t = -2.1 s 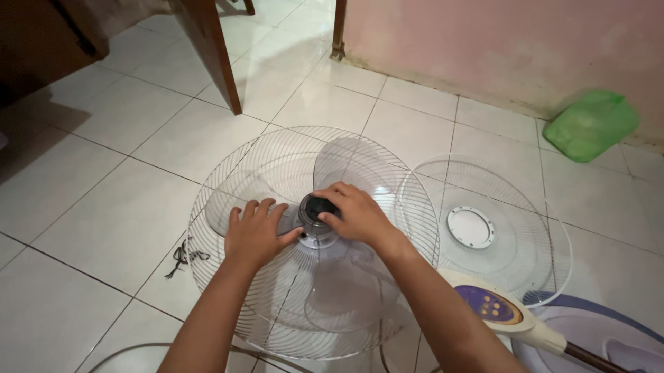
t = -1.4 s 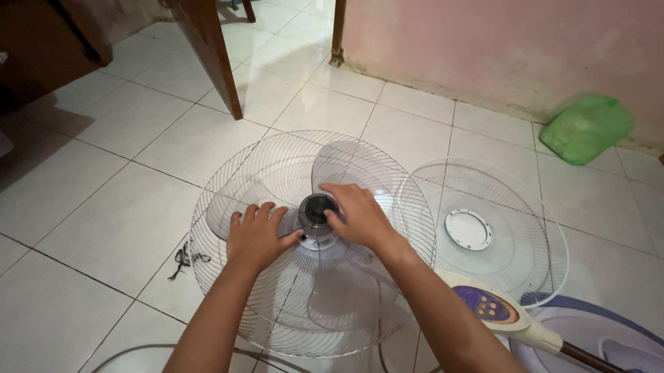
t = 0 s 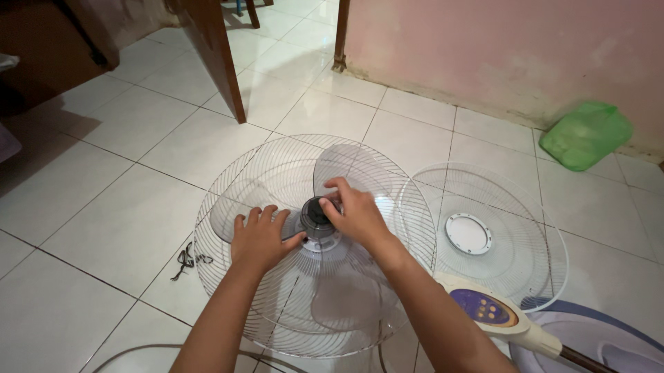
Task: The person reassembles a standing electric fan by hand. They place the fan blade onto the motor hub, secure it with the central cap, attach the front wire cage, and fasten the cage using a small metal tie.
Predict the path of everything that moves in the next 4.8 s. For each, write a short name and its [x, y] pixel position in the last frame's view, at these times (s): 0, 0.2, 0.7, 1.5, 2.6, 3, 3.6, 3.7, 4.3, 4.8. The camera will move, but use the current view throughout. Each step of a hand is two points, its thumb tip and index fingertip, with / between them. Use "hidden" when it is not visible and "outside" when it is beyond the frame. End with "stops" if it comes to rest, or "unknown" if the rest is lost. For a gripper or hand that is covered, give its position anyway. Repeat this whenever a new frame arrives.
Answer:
black round fan cap: [320, 210] [321, 209] [327, 197] [382, 226] [387, 236] stops
left hand: [303, 238]/[285, 211] [302, 239]/[285, 213] [303, 238]/[285, 212] [304, 239]/[286, 213] [273, 220]/[267, 208] [274, 208]/[270, 198] [274, 216]/[272, 201] [274, 217]/[273, 203] [280, 233]/[269, 216] [307, 234]/[297, 272]
right hand: [321, 200]/[327, 186] [336, 196]/[339, 186] [324, 206]/[332, 185] [393, 226]/[390, 235] [362, 238]/[367, 216] [298, 309]/[296, 303] [372, 218]/[369, 210] [377, 218]/[375, 210] [385, 221]/[382, 212] [414, 201]/[413, 197]

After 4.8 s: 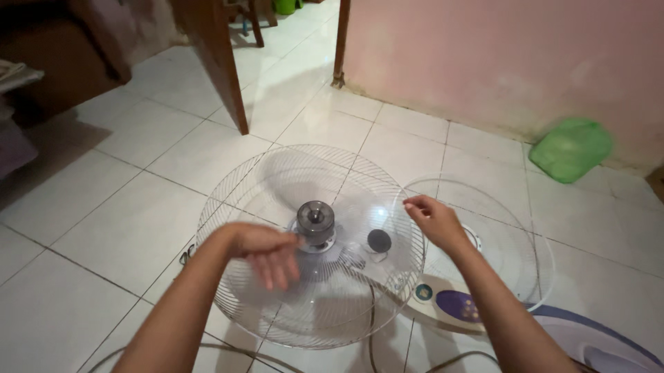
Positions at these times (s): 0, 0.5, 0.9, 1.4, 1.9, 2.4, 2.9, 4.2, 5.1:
translucent three-blade fan propeller: [315, 219] [317, 223] [317, 223] [315, 223] [317, 221] [318, 221] [319, 222] [318, 210] [340, 196]
left hand: [303, 238]/[294, 275] [270, 180]/[282, 185] [288, 223]/[285, 212] [277, 212]/[275, 223] [281, 219]/[292, 218] [281, 220]/[296, 219] [288, 220]/[295, 220] [301, 201]/[311, 210] [327, 197]/[323, 187]
right hand: [406, 208]/[405, 205] [407, 209]/[405, 206] [385, 235]/[387, 228] [346, 237]/[343, 245] [337, 231]/[337, 225] [338, 230]/[337, 226] [339, 231]/[339, 226] [336, 216]/[336, 214] [359, 210]/[361, 200]

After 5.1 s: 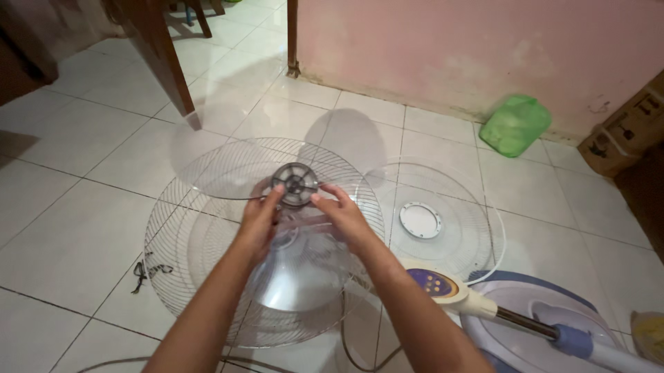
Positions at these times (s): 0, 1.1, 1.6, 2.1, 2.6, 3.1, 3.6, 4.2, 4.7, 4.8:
translucent three-blade fan propeller: [295, 184] [511, 215] [501, 212] [494, 224] [476, 218] [478, 235] [489, 270] [485, 287] [467, 254] [460, 244]
white tissue: hidden hidden outside outside outside outside outside outside [544, 243] [514, 236]
left hand: [282, 187]/[278, 177] [498, 224]/[489, 204] [489, 221]/[483, 197] [482, 231]/[480, 214] [466, 227]/[458, 208] [470, 243]/[459, 225] [479, 278]/[466, 257] [478, 295]/[465, 273] [458, 262]/[448, 242] [450, 253]/[442, 233]
right hand: [315, 197]/[318, 187] [535, 242]/[539, 227] [521, 240]/[528, 228] [511, 250]/[516, 239] [498, 244]/[501, 230] [537, 335]/[532, 323] outside outside [555, 256]/[542, 226] [523, 246]/[504, 217]

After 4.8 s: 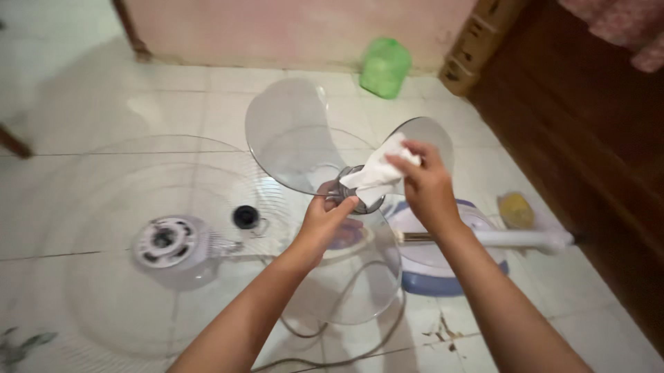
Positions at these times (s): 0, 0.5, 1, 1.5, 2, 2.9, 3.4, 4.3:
translucent three-blade fan propeller: [360, 191] [297, 155] [251, 176] [228, 174] [219, 175] [294, 217] [239, 165] [241, 149]
white tissue: [380, 170] [337, 109] [286, 96] [229, 115] [255, 129] [172, 150] [162, 124] [292, 95]
left hand: [353, 202]/[343, 185] [286, 168]/[280, 156] [239, 192]/[227, 173] [216, 190]/[204, 169] [208, 193]/[191, 168] [279, 230]/[279, 199] [253, 181]/[229, 162] [222, 179]/[254, 182]
right hand: [407, 176]/[386, 155] [354, 134]/[355, 111] [306, 117]/[309, 109] [257, 136]/[257, 126] [286, 135]/[290, 129] [227, 146]/[218, 137] [203, 158]/[209, 116] [304, 106]/[308, 90]

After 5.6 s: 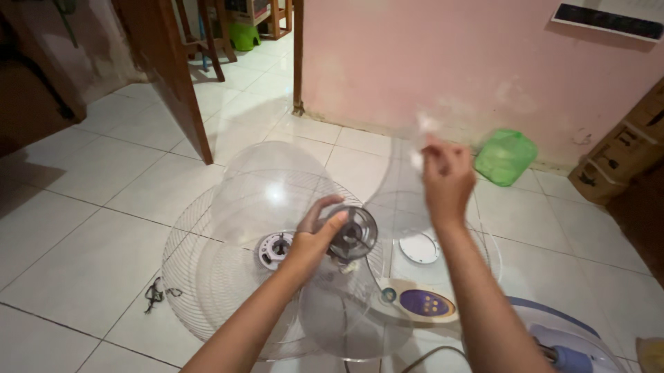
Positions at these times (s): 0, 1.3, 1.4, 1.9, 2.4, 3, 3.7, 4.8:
translucent three-blade fan propeller: [349, 232] [295, 208] [293, 208] [317, 213] [335, 207] [391, 279] [233, 172] [246, 190]
white tissue: [423, 143] [325, 289] [346, 255] [312, 276] [344, 239] [367, 159] [381, 288] [369, 357]
left hand: [342, 216]/[341, 200] [279, 199]/[271, 199] [278, 199]/[270, 201] [303, 201]/[297, 197] [336, 219]/[317, 189] [384, 293]/[397, 254] [246, 182]/[219, 151] [255, 208]/[238, 168]
right hand: [425, 154]/[426, 148] [352, 299]/[346, 294] [368, 266]/[362, 259] [335, 295]/[324, 289] [375, 256]/[367, 245] [381, 184]/[371, 171] [382, 274]/[376, 271] [391, 261]/[383, 267]

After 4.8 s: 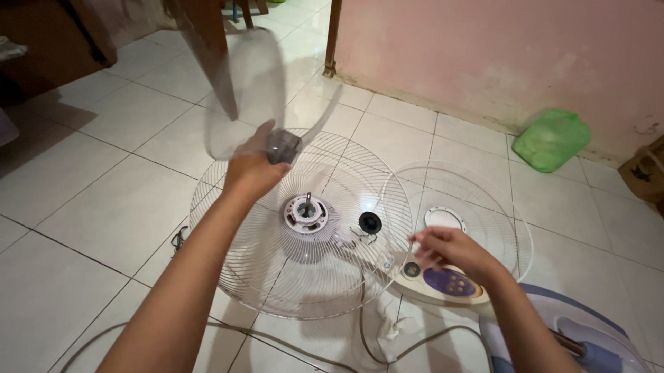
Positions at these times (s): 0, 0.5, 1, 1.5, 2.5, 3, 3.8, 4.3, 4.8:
translucent three-blade fan propeller: [280, 148] [326, 188] [331, 192] [350, 189] [311, 192] [320, 172] [489, 160] [426, 165] [375, 169]
left hand: [288, 168]/[273, 124] [317, 206]/[332, 187] [322, 211]/[342, 188] [293, 196]/[271, 163] [281, 196]/[286, 198] [300, 186]/[297, 173] [350, 214]/[350, 204] [323, 199]/[322, 191] [294, 220]/[294, 203]
right hand: [421, 237]/[411, 242] [389, 194]/[356, 208] [370, 220]/[359, 216] [388, 219]/[378, 214] [349, 219]/[341, 213] [360, 212]/[353, 202] [516, 214]/[513, 198] [464, 210]/[457, 197] [416, 208]/[409, 196]

